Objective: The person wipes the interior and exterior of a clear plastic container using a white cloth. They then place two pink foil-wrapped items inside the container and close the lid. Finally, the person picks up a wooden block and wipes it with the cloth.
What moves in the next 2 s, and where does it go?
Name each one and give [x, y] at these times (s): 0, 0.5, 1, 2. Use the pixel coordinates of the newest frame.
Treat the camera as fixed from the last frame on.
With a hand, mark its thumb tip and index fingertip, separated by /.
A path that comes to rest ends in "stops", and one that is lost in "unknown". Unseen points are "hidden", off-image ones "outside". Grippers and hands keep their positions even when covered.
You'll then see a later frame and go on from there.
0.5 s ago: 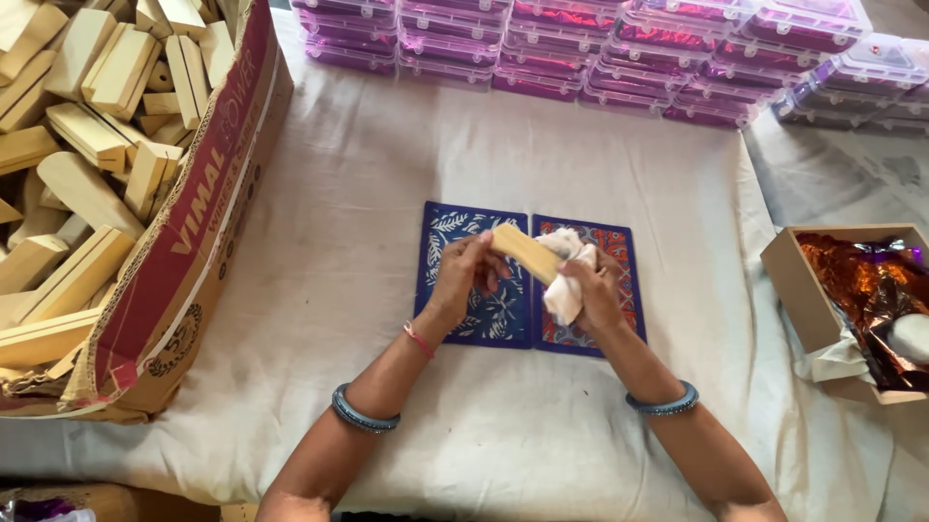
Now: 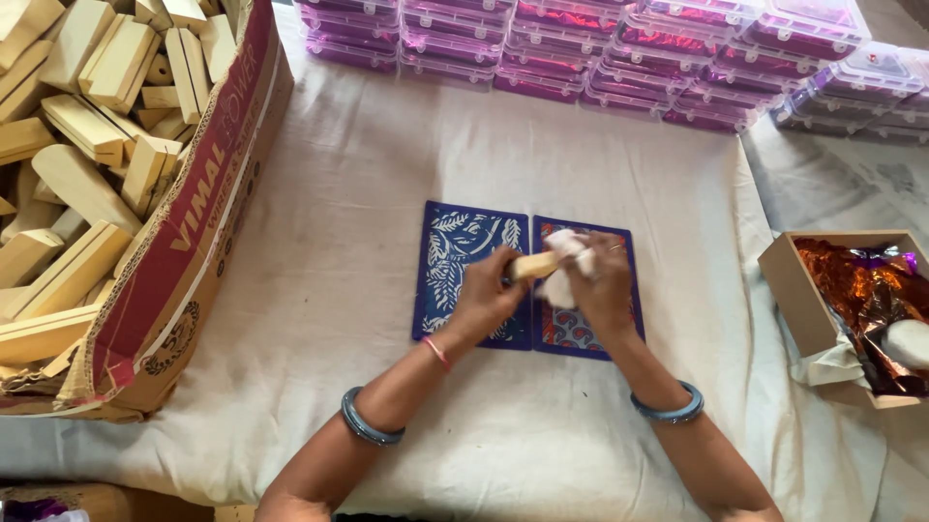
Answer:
white cloth: [566, 264] [565, 271] [529, 273] [526, 281]
left hand: [532, 276]/[525, 260] [529, 283]/[515, 256] [519, 289]/[513, 262] [523, 290]/[519, 281]
right hand: [564, 251]/[571, 240] [569, 246]/[566, 237] [532, 284]/[531, 256] [533, 287]/[532, 259]

